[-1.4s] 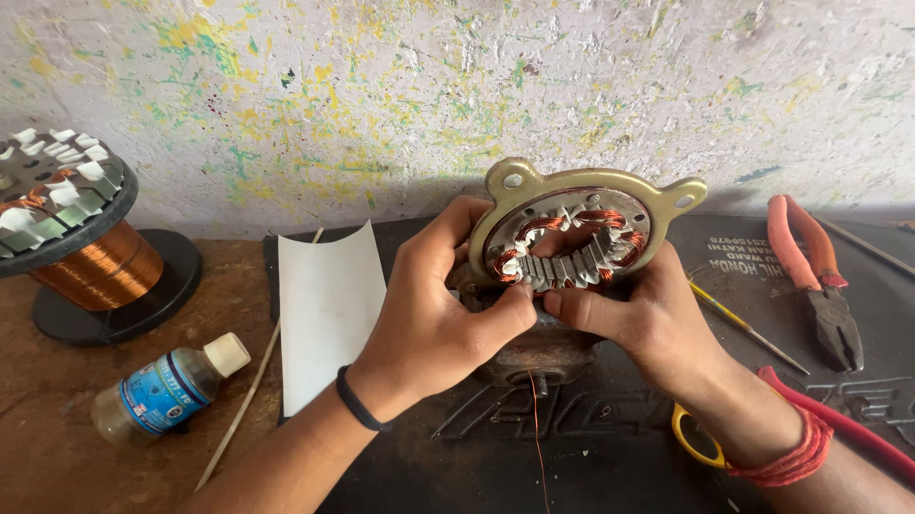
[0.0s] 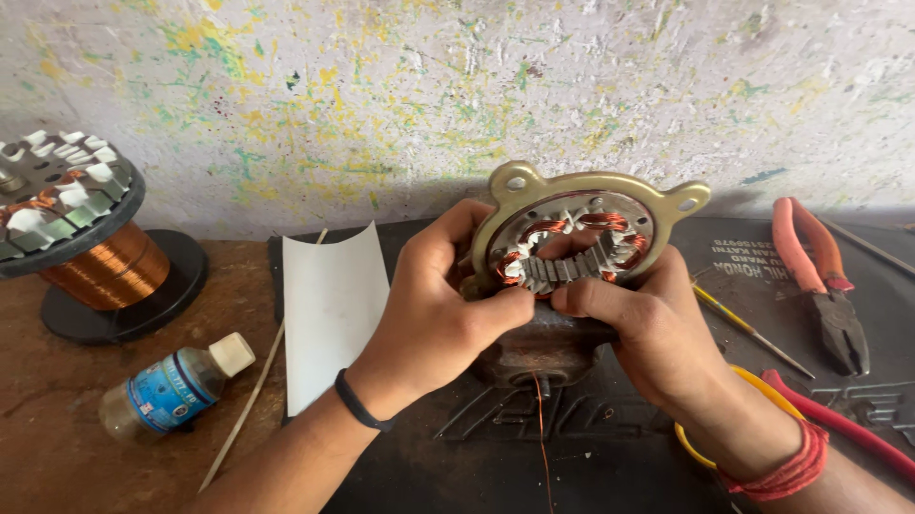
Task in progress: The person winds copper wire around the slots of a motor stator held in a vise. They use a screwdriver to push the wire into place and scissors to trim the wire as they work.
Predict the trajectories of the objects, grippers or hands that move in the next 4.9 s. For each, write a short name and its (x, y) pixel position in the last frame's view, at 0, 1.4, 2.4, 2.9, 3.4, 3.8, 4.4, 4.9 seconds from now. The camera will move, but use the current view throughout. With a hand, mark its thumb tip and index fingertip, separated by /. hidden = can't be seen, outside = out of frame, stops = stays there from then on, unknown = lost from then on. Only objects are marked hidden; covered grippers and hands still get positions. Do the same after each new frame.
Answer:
strand of copper wire: (542, 424) (529, 424) (537, 452) (516, 405) (527, 423) (547, 420) (559, 422) (537, 360)
left hand: (527, 297)/(521, 244) (530, 298)/(522, 239) (535, 294)/(539, 269) (534, 293)/(538, 265) (539, 289)/(536, 249) (539, 293)/(534, 250) (542, 294)/(529, 259) (537, 290)/(528, 257)
right hand: (566, 296)/(554, 253) (549, 299)/(551, 257) (558, 404)/(513, 370) outside/(531, 498) (556, 377)/(520, 355) (565, 375)/(553, 359) (560, 393)/(571, 378) (537, 488)/(550, 456)

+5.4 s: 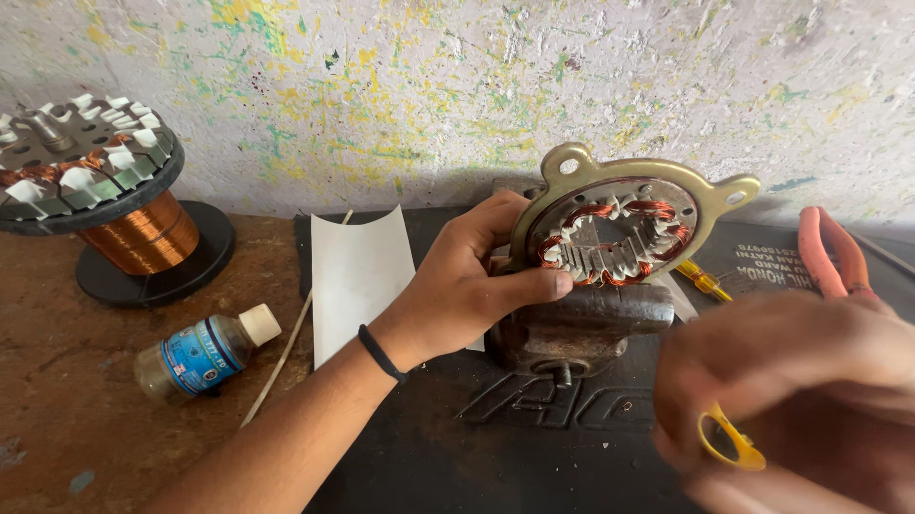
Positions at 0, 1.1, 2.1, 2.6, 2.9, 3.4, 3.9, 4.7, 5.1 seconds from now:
strand of copper wire: hidden (657, 402) (625, 418) (593, 421) (593, 417) (567, 415) (569, 415) (572, 404) (568, 405)
left hand: (567, 285)/(554, 248) (570, 289)/(566, 249) (578, 289)/(566, 245) (576, 289)/(567, 242) (577, 290)/(569, 242) (569, 286)/(564, 239) (582, 286)/(565, 247) (591, 271)/(567, 247) (585, 274)/(559, 254)
right hand: (690, 430)/(656, 392) (648, 288)/(652, 260) (655, 370)/(656, 363) (610, 313)/(612, 270) (609, 322)/(607, 260) (578, 324)/(589, 249) (564, 343)/(581, 246) (681, 278)/(617, 192) (644, 296)/(613, 224)

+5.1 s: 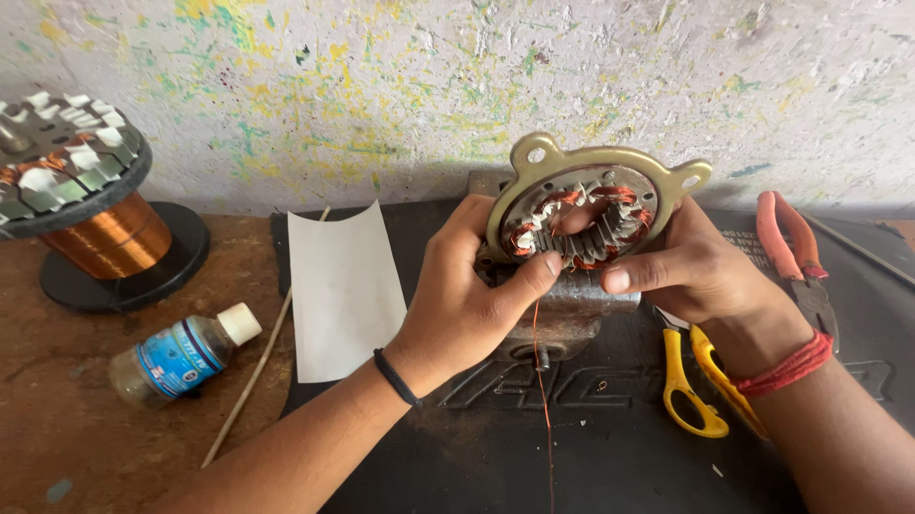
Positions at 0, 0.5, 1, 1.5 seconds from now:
left hand: (556, 262)/(531, 243) (554, 275)/(529, 246) (550, 275)/(525, 245) (558, 303)/(491, 342)
right hand: (612, 281)/(582, 213) (590, 286)/(585, 217) (567, 286)/(566, 217) (560, 289)/(560, 211)

